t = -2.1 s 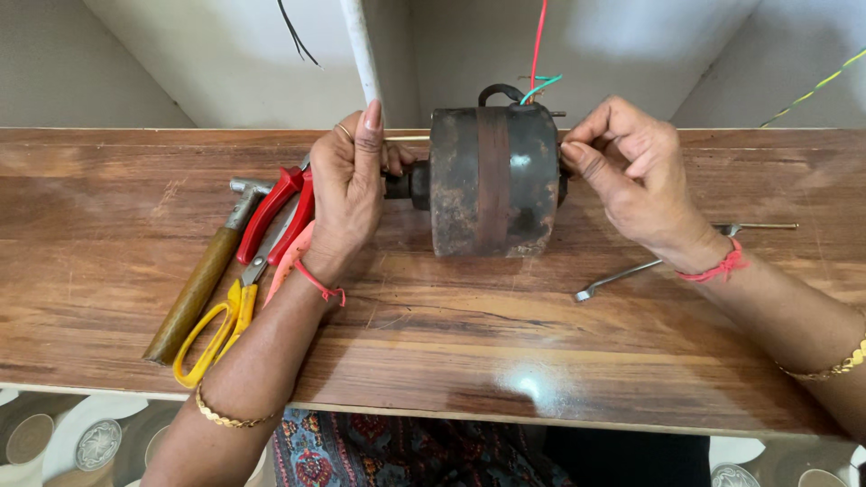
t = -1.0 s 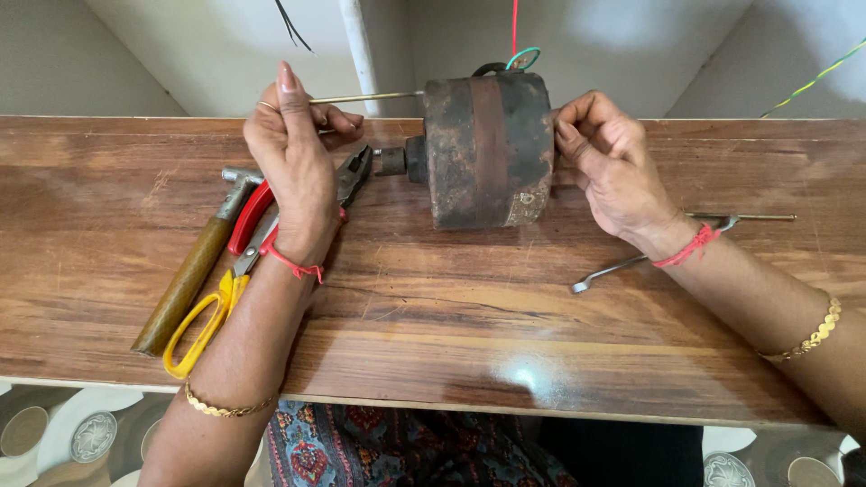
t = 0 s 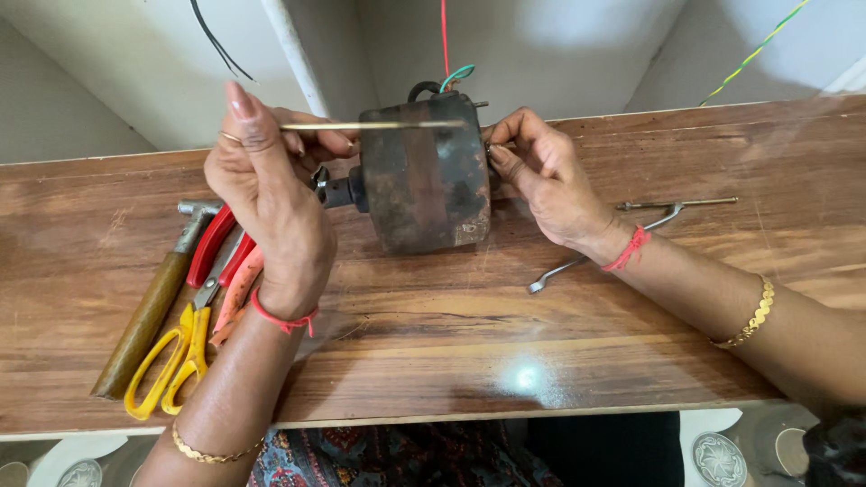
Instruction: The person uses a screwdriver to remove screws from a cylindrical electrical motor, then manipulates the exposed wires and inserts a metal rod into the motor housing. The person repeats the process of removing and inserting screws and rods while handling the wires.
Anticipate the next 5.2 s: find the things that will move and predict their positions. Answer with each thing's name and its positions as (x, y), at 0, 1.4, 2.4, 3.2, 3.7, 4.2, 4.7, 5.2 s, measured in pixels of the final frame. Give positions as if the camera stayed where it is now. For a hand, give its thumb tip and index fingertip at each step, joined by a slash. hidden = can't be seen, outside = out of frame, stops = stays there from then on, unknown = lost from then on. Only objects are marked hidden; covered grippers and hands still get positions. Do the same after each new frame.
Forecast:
long brass-coloured bolt: (365, 126) (457, 123) (456, 131) stops
small metal hex nut: hidden (534, 113) (534, 126) (536, 134) (532, 133) (529, 120) (536, 122) (537, 123)
left hand: (240, 106)/(302, 144) (399, 125)/(402, 131) stops
right hand: (492, 152)/(493, 147) (542, 115)/(543, 119) (543, 115)/(538, 135) (542, 102)/(545, 158) (535, 103)/(536, 131) (531, 114)/(529, 115) (532, 129)/(548, 116) (534, 130)/(546, 120)

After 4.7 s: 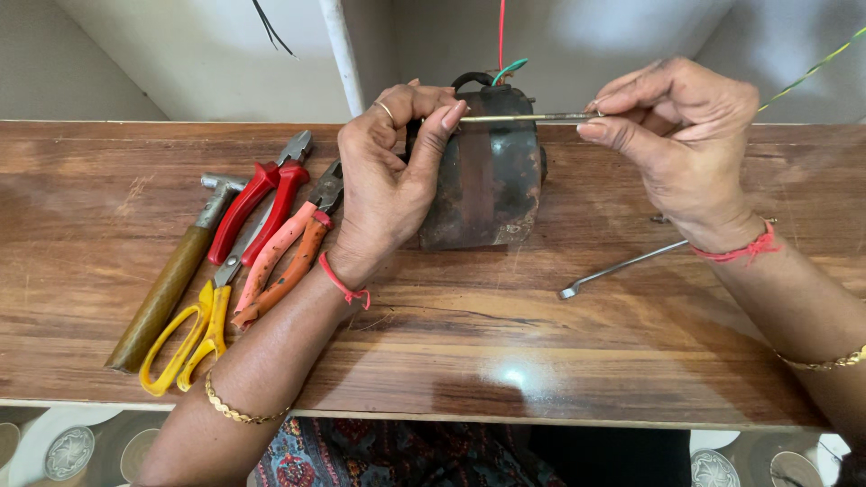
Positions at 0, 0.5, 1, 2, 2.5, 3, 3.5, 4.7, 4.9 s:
small metal hex nut: (599, 115) (598, 117) (597, 128) (603, 123) (600, 125) (601, 126) (595, 120) (585, 127) (591, 126)
left hand: (458, 108)/(458, 114) (460, 109)/(456, 115) (460, 110)/(459, 116) (461, 129)/(464, 115) (472, 136)/(464, 131) stops
right hand: (593, 122)/(613, 109) (593, 123)/(608, 114) (603, 104)/(590, 148) (613, 86)/(601, 147) (610, 88)/(606, 155) (639, 81)/(600, 107) (583, 144)/(592, 116) (583, 126)/(587, 122) (600, 120)/(592, 123)

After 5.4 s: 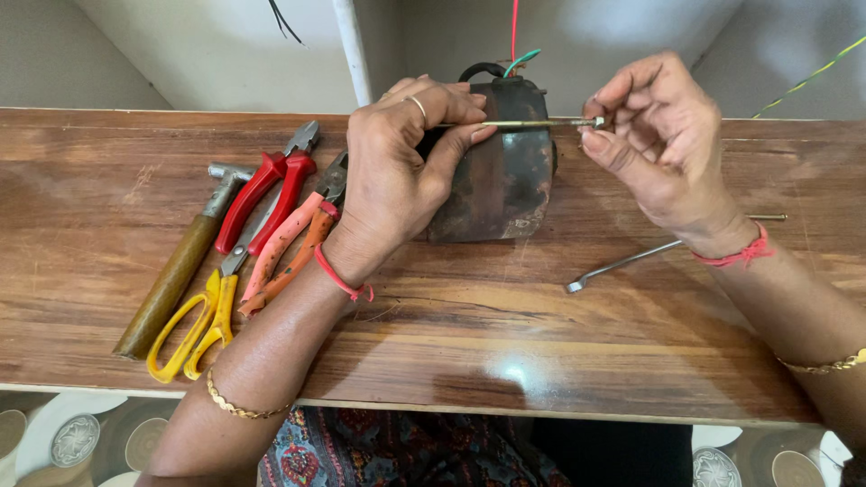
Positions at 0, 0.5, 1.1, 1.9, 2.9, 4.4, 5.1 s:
long brass-coloured bolt: (522, 123) (520, 123) (519, 122) (520, 119) (521, 124) (672, 180) (724, 211)
small metal hex nut: (599, 122) (593, 122) (596, 121) (597, 113) (591, 124) hidden (674, 208)
left hand: (480, 123)/(476, 120) (480, 122)/(472, 117) (479, 123)/(472, 119) (480, 121)/(473, 118) (482, 123)/(472, 120) (514, 171)/(497, 109) (519, 190)/(504, 121)
right hand: (596, 137)/(615, 109) (590, 125)/(597, 127) (594, 140)/(601, 122) (583, 128)/(594, 132) (580, 129)/(589, 127) (719, 177)/(723, 171) (598, 114)/(578, 124)

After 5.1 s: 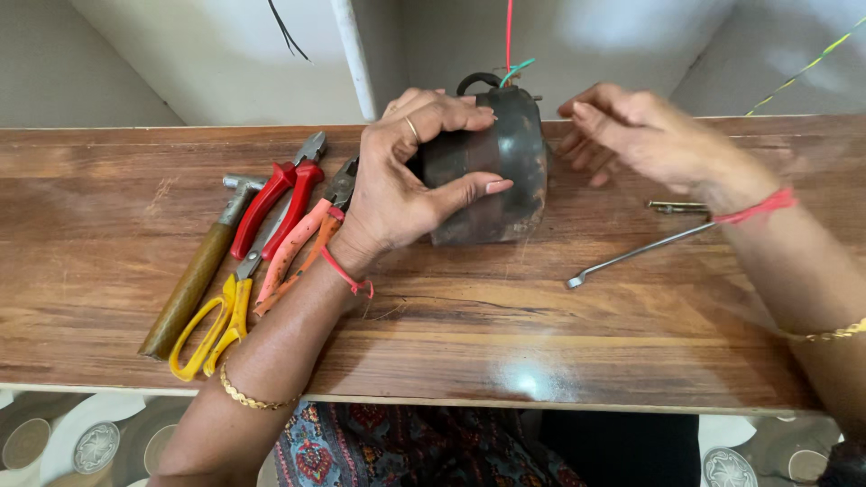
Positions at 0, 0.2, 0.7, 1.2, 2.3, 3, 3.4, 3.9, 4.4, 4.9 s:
left hand: (504, 188)/(487, 124) (472, 136)/(445, 94) (446, 168)/(428, 157) (446, 255)/(429, 102) (395, 120)/(408, 140) (413, 135)/(398, 158) (410, 128)/(396, 162) stops
right hand: (583, 114)/(566, 125) (556, 121)/(515, 152) (553, 202)/(513, 158) (511, 282)/(530, 147) (542, 145)/(572, 167) (539, 150)/(559, 165) (544, 160)/(552, 147) (539, 167)/(551, 148) (542, 152)/(563, 168) (543, 160)/(546, 163)

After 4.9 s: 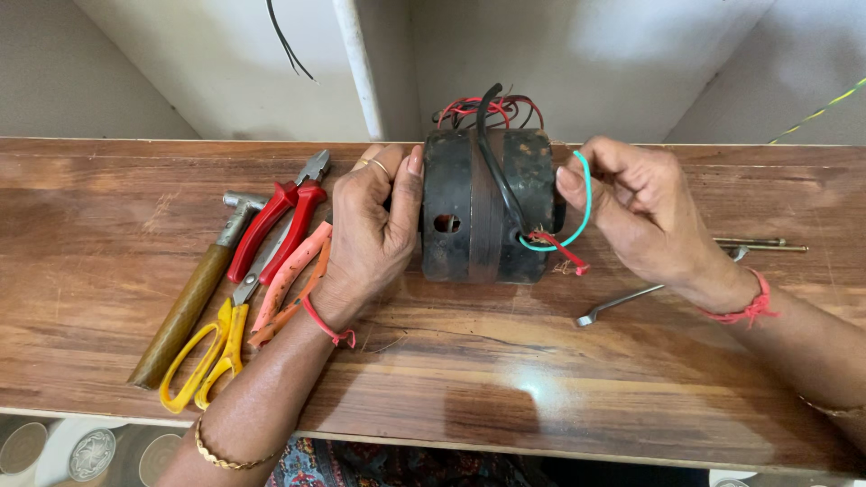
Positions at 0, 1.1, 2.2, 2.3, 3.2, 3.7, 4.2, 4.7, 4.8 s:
right hand: (563, 190)/(566, 193) (573, 188)/(575, 175) (564, 195)/(572, 184) (569, 199)/(577, 176) (565, 180)/(556, 194) (569, 176)/(550, 190) (570, 191)/(562, 184) (576, 190)/(569, 182) (578, 170)/(561, 187)

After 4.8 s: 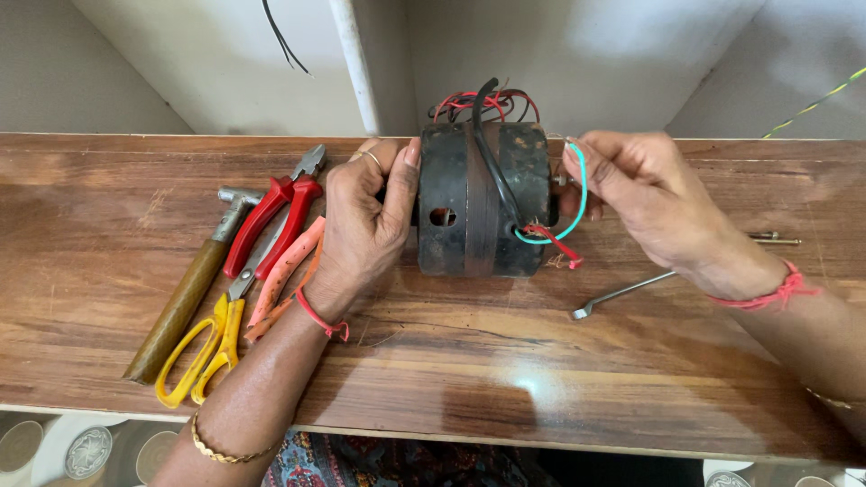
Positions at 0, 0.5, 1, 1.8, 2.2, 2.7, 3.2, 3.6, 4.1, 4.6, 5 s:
right hand: (574, 166)/(557, 183) (573, 180)/(561, 179) (572, 186)/(566, 179) (561, 177)/(559, 200) (575, 165)/(565, 187) (580, 168)/(562, 173) (582, 183)/(570, 171) (574, 194)/(570, 173) (566, 193)/(569, 184) (563, 177)/(552, 182) (574, 155)/(556, 176)

